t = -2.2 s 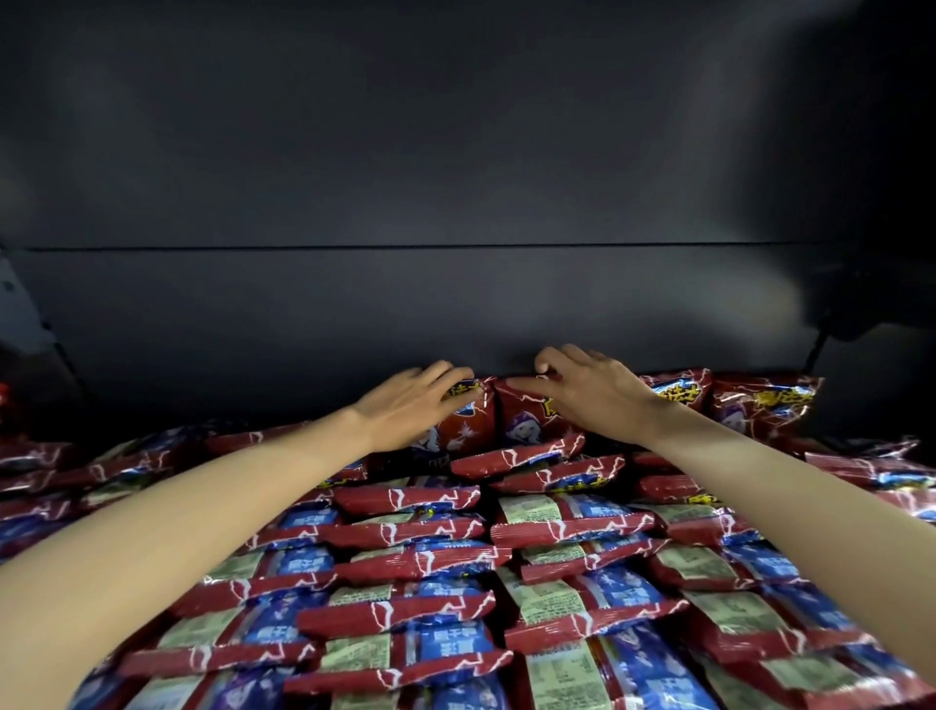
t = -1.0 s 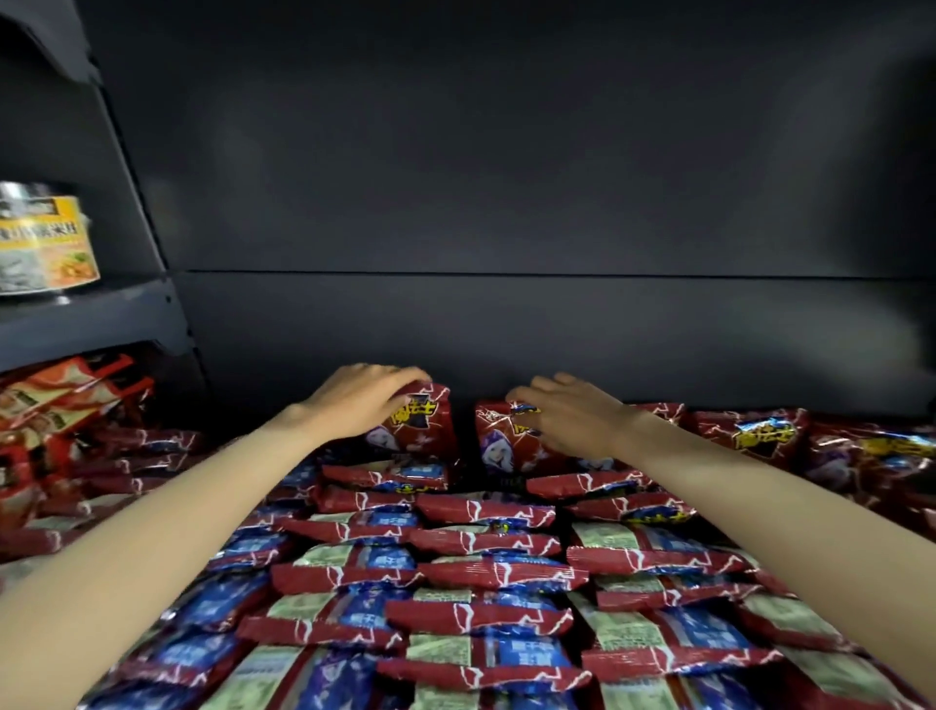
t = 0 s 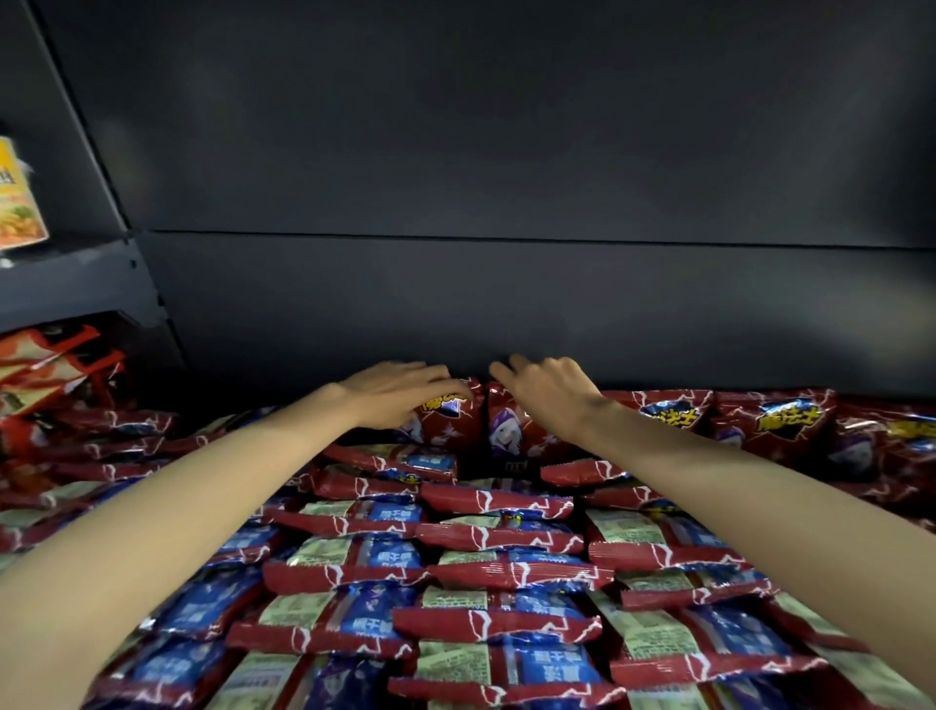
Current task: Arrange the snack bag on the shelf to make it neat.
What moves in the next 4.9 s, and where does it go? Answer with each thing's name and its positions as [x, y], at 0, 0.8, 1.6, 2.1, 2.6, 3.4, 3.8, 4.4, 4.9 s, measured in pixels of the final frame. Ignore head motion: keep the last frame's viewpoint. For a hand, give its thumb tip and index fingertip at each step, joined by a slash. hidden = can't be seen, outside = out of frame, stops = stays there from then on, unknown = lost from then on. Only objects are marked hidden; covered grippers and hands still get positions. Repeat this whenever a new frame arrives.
dark red snack bag: [442, 417] [419, 412] [393, 410] stops
dark red snack bag: hidden [271, 431] [329, 393] [312, 383] [321, 393] [332, 403] stops
dark red snack bag: [117, 422] [117, 422] [117, 422] [117, 422] [117, 422] [148, 424] [162, 425] [245, 402] [243, 409]
left hand: [415, 407]/[471, 384] [246, 436]/[261, 405] [321, 370]/[340, 354] unknown
right hand: [540, 384]/[498, 353] [426, 405]/[400, 395] [344, 400]/[335, 334] [353, 350]/[317, 320] [337, 364]/[307, 338] [340, 393]/[315, 353] [322, 411]/[286, 381] [366, 392]/[311, 372] [335, 390]/[288, 367]

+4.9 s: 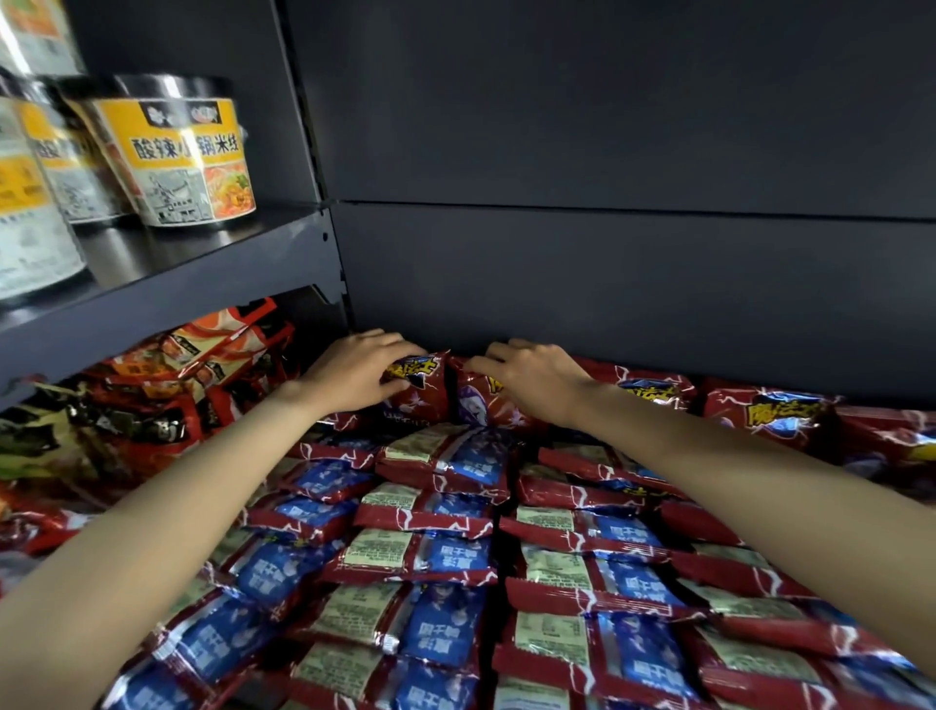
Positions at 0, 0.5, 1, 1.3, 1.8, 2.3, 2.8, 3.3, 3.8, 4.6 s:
dark red snack bag: [636, 403] [636, 403] [623, 401] [621, 401] [612, 399] stops
dark red snack bag: [409, 389] [394, 363] stops
left hand: [413, 378]/[428, 341] [451, 404]/[498, 389] [500, 408]/[546, 381] [501, 410]/[545, 382] [553, 384]/[564, 371] [844, 439]/[855, 424] outside outside outside outside
right hand: [510, 378]/[463, 350] [544, 362]/[518, 337] [635, 375]/[632, 355] [633, 370]/[628, 344] [706, 393]/[694, 370] outside outside outside outside outside

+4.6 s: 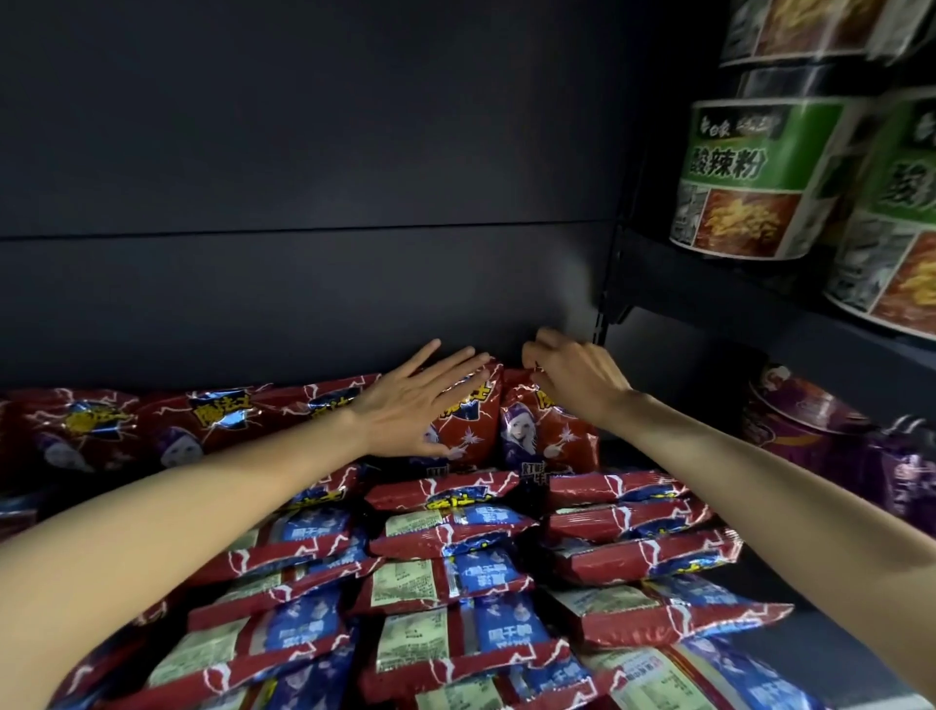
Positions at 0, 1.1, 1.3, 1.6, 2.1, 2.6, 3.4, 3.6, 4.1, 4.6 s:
dark red snack bag: hidden hidden hidden hidden [292, 463] [324, 443] [332, 428] stops
left hand: [463, 445]/[482, 362] [484, 458]/[528, 409] [485, 454]/[527, 409] [479, 415]/[499, 405] [247, 489]/[266, 443] [307, 419]/[318, 412] [328, 433]/[332, 385] [328, 430]/[334, 383] [318, 435]/[322, 380] [339, 442]/[364, 380]
right hand: [536, 367]/[528, 357] [584, 431]/[568, 359] [586, 426]/[562, 358] [590, 404]/[578, 368] [374, 446]/[359, 426] [331, 496]/[329, 460] [318, 508]/[323, 450] [312, 505]/[307, 439] [331, 514]/[316, 461] [371, 421]/[369, 403]

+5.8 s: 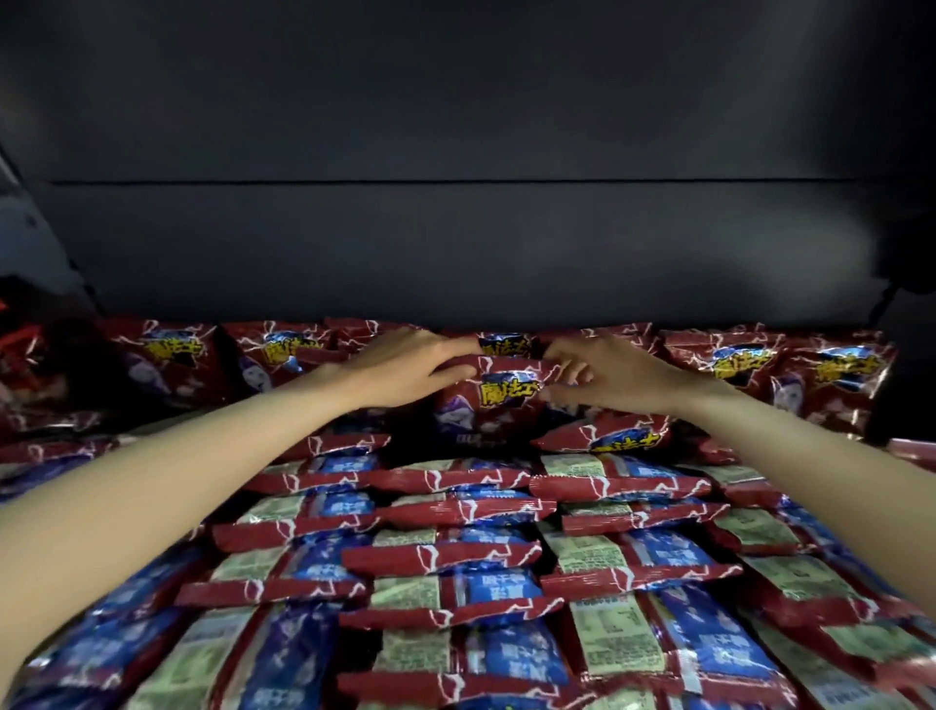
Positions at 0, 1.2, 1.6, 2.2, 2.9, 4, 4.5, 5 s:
dark red snack bag: [494, 398] [487, 391] [488, 391] [488, 399] [459, 389] stops
dark red snack bag: hidden hidden hidden hidden hidden hidden [199, 436] [221, 390]
left hand: [478, 364]/[488, 340] [408, 369]/[414, 327] [413, 373]/[406, 326] [399, 360]/[402, 324] [369, 458]/[375, 416] [350, 392]/[371, 330] [249, 399]/[263, 377] [235, 378]/[252, 363]
right hand: [536, 397]/[538, 370] [479, 383]/[470, 331] [472, 352]/[472, 335] [516, 410]/[470, 375] [381, 381]/[375, 339] [408, 360]/[394, 329] [372, 363]/[363, 354] [248, 403]/[248, 339]

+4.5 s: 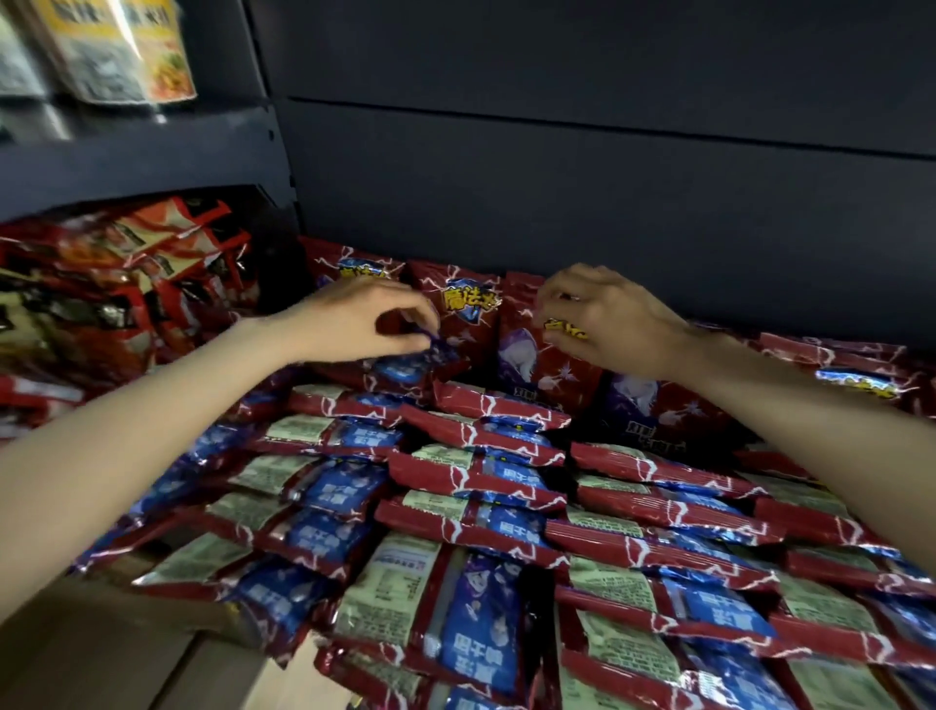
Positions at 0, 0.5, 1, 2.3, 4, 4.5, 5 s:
dark red snack bag: [355, 274] [355, 274] [355, 274] [356, 302] [339, 255] hidden hidden
dark red snack bag: [548, 356] [401, 310] stops
dark red snack bag: [388, 366] [406, 327] [431, 323] [440, 330] hidden hidden hidden
dark red snack bag: [244, 323] [244, 323] [244, 323] hidden [282, 290] [301, 294] [303, 296]
left hand: [438, 340]/[448, 321] [419, 316]/[431, 305] [380, 384]/[405, 359] [355, 288]/[368, 245] [304, 288]/[314, 277] [316, 342]/[324, 340] [310, 321]/[312, 311]
right hand: [554, 329]/[545, 317] [428, 343]/[434, 280] [456, 315]/[457, 284] [441, 306]/[435, 254] [303, 312]/[316, 281] [350, 300]/[336, 260] [355, 299]/[312, 258]

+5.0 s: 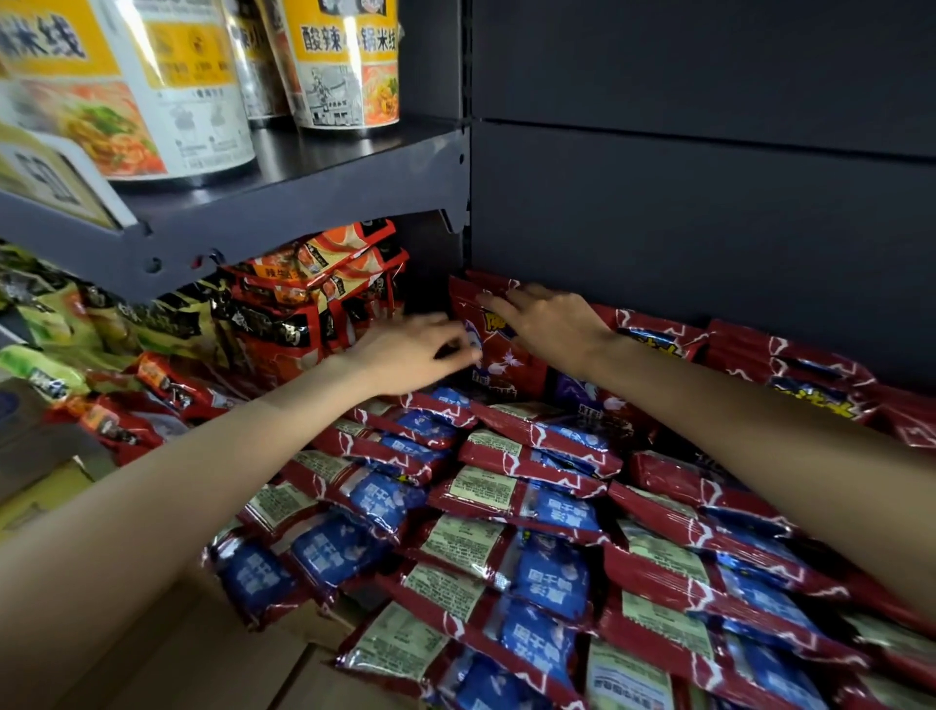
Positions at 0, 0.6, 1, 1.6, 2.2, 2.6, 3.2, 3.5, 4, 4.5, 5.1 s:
dark red snack bag: [622, 376] [622, 376] [622, 376] [772, 421] [775, 421] [783, 408] stops
dark red snack bag: hidden hidden [606, 375] [614, 373] [620, 375] [631, 356] hidden hidden hidden hidden hidden
dark red snack bag: [500, 340] [512, 340] [523, 341] [520, 320] [520, 320] [520, 320] [520, 320] hidden hidden hidden hidden
dark red snack bag: [431, 404] [431, 404] [431, 404] [431, 404] [431, 404] [425, 401] [473, 361] [487, 360] [493, 360] [490, 355] [486, 354]
dark red snack bag: [546, 435] [546, 435] [546, 435] [546, 435] [546, 435] [543, 433] [588, 381] [592, 382] [599, 378] [604, 379] [609, 374]
left hand: [481, 357]/[474, 342] [491, 346]/[516, 277] [484, 347]/[560, 290] [567, 384]/[632, 360] [576, 377]/[628, 357] [425, 410]/[458, 370] [491, 312]/[497, 298] [514, 328]/[536, 289] [470, 380]/[541, 299] [538, 387]/[582, 338] [523, 366]/[593, 351]
right hand: [517, 332]/[480, 286] [535, 313]/[534, 273] [674, 404]/[624, 337] [718, 416]/[671, 339] [730, 401]/[703, 345] [551, 452]/[528, 385] [630, 354]/[582, 300] [601, 380]/[585, 310] [642, 380]/[581, 330] [604, 408]/[564, 365] [540, 470]/[523, 439]

